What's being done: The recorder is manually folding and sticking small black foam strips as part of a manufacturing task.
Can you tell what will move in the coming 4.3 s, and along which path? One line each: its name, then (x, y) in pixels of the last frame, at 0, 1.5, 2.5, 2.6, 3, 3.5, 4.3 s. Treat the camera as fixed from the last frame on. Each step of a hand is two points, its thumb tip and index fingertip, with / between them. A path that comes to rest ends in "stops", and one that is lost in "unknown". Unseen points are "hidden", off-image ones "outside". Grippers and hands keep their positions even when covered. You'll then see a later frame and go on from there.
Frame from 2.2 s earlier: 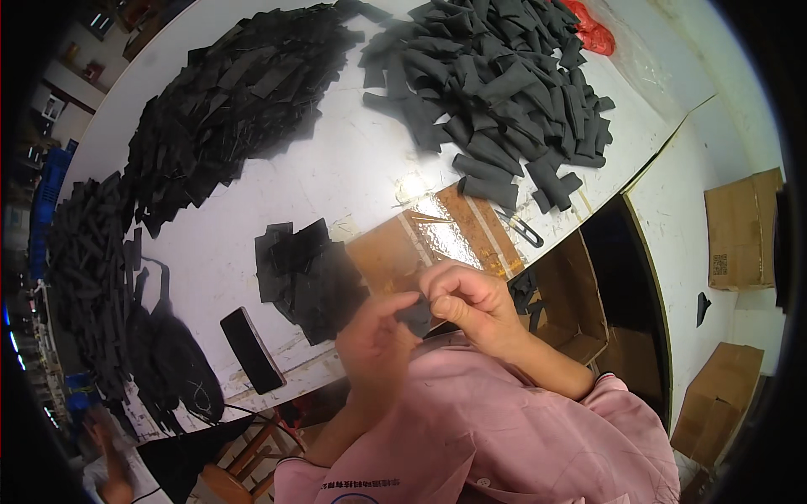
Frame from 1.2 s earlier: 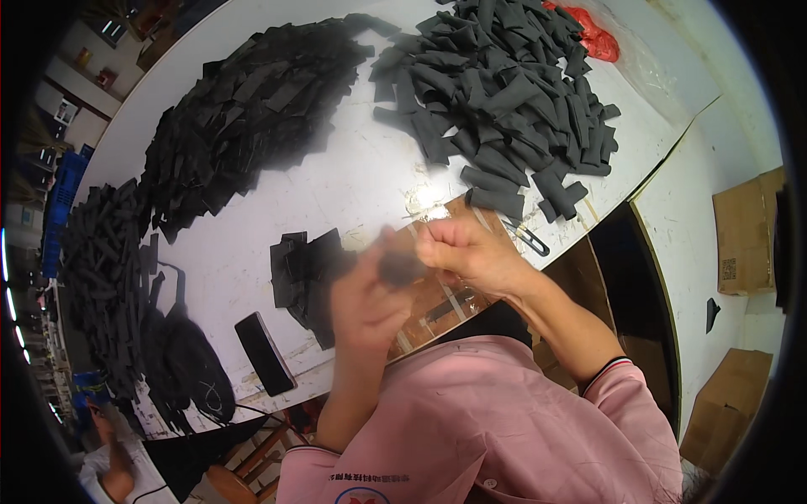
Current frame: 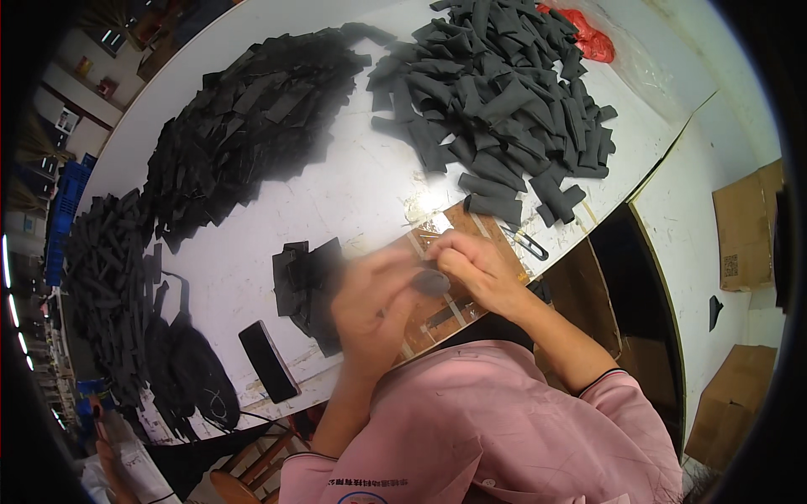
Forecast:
dark grey fabric sleeve: (430, 282) (424, 285) (468, 213) (473, 206) (489, 177) stops
dark grey fabric sleeve: hidden hidden (355, 317) (399, 316) (431, 308) (434, 310) (420, 285)
left hand: (410, 283)/(406, 265) (375, 287)/(385, 280) (340, 301)/(337, 296) (374, 315)/(371, 309) (404, 316)/(403, 311) (415, 313)/(414, 312) (405, 301)/(405, 288)
right hand: (428, 271)/(432, 271) (423, 302)/(440, 292) (386, 332)/(395, 302) (390, 332)/(394, 302) (441, 312)/(441, 304) (425, 328)/(437, 305) (436, 300)/(431, 302)

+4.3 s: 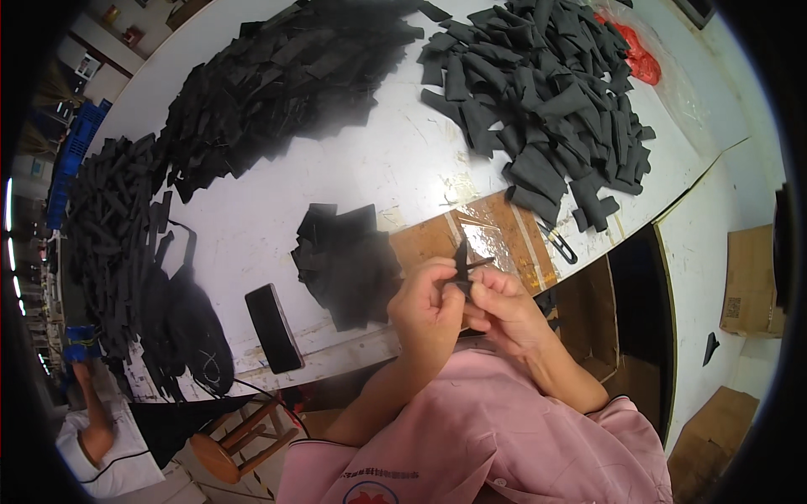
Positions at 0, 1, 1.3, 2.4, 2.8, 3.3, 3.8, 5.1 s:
dark grey fabric sleeve: (462, 270) (498, 368) (466, 273) (457, 268) (487, 264) (460, 263) (459, 193) (458, 112)
pile of grey fabric tubes: (545, 103) (545, 103) (545, 103) (545, 103) (545, 103) (545, 103) (548, 83) (576, 77)
left hand: (441, 284)/(445, 270) (488, 335)/(470, 319) (439, 258)/(469, 227) (439, 271)/(440, 255) (487, 274)/(490, 260) (436, 263)/(440, 253) (405, 273)/(411, 269) (388, 286)/(385, 274)
right hand: (476, 287)/(470, 289) (507, 304)/(506, 306) (483, 240)/(482, 262) (464, 285)/(483, 271) (468, 281)/(477, 273) (465, 282)/(485, 281) (495, 195)/(482, 170) (477, 318)/(477, 300)

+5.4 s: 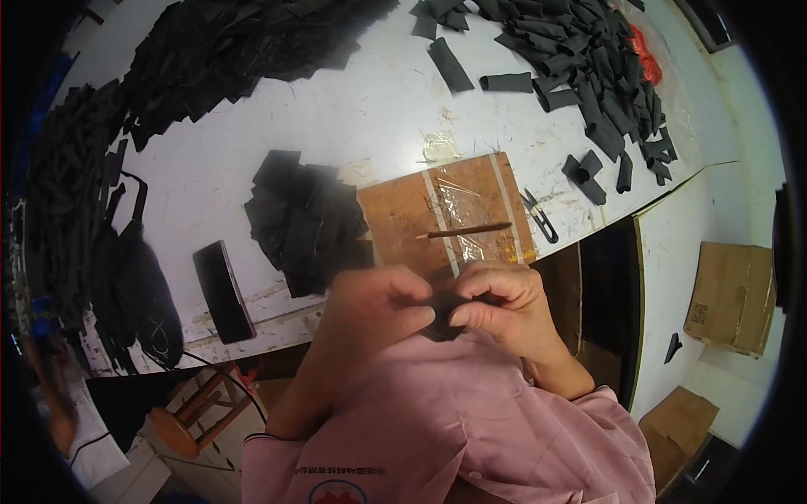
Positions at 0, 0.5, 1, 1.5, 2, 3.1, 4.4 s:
dark grey fabric sleeve: (444, 310) (454, 328) (452, 333) (461, 298) (463, 239) (476, 290) (446, 230)
left hand: (427, 320)/(428, 304) (435, 305)/(441, 302) (428, 318)/(430, 317) (426, 288)/(428, 283) (428, 265)/(427, 261) (466, 293)/(470, 274) (421, 226)/(426, 216)
right hand: (452, 320)/(453, 305) (462, 313)/(463, 311) (451, 320)/(464, 322) (444, 327)/(472, 277) (453, 274)/(453, 262) (493, 272)/(492, 275) (449, 250)/(473, 241)

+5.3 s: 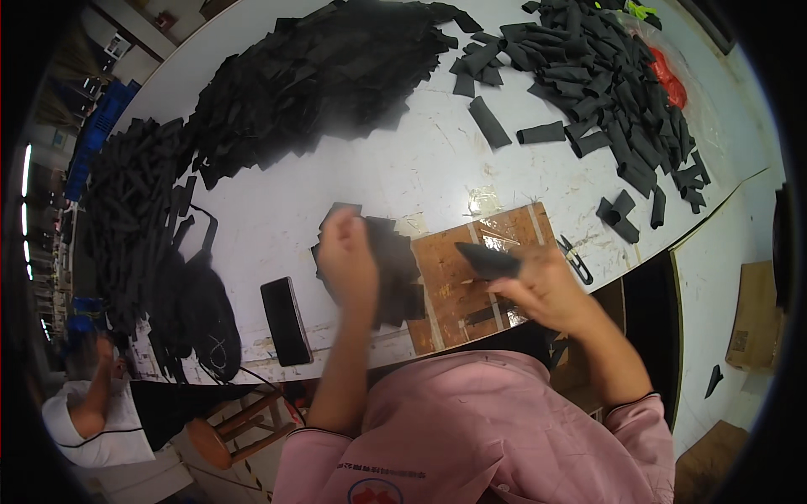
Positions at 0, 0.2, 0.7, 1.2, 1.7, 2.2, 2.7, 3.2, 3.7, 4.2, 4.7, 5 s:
dark grey fabric sleeve: (488, 261) (594, 108) hidden hidden hidden hidden hidden hidden hidden hidden hidden hidden
dark grey fabric sleeve: hidden hidden (387, 255) (441, 291) (453, 275) (452, 274) (446, 279) (438, 289) (464, 290) (482, 321) (501, 338) (489, 275)
left hand: (356, 226)/(353, 219) (322, 226)/(312, 224) (354, 241)/(355, 240) (407, 317)/(403, 301) (423, 319)/(422, 308) (430, 316)/(426, 303) (428, 317)/(426, 310) (433, 316)/(422, 302) (438, 307)/(437, 292) (481, 345)/(485, 310) (476, 319)/(479, 300) (465, 261)/(483, 241)
right hand: (494, 281)/(514, 279) (573, 166)/(536, 194) (453, 316)/(451, 342) (443, 296)/(433, 288) (443, 297)/(438, 294) (445, 285)/(437, 295) (438, 334)/(456, 313) (460, 314)/(465, 304) (473, 304)/(466, 306) (497, 311)/(491, 316) (513, 319)/(516, 324) (511, 257)/(507, 277)

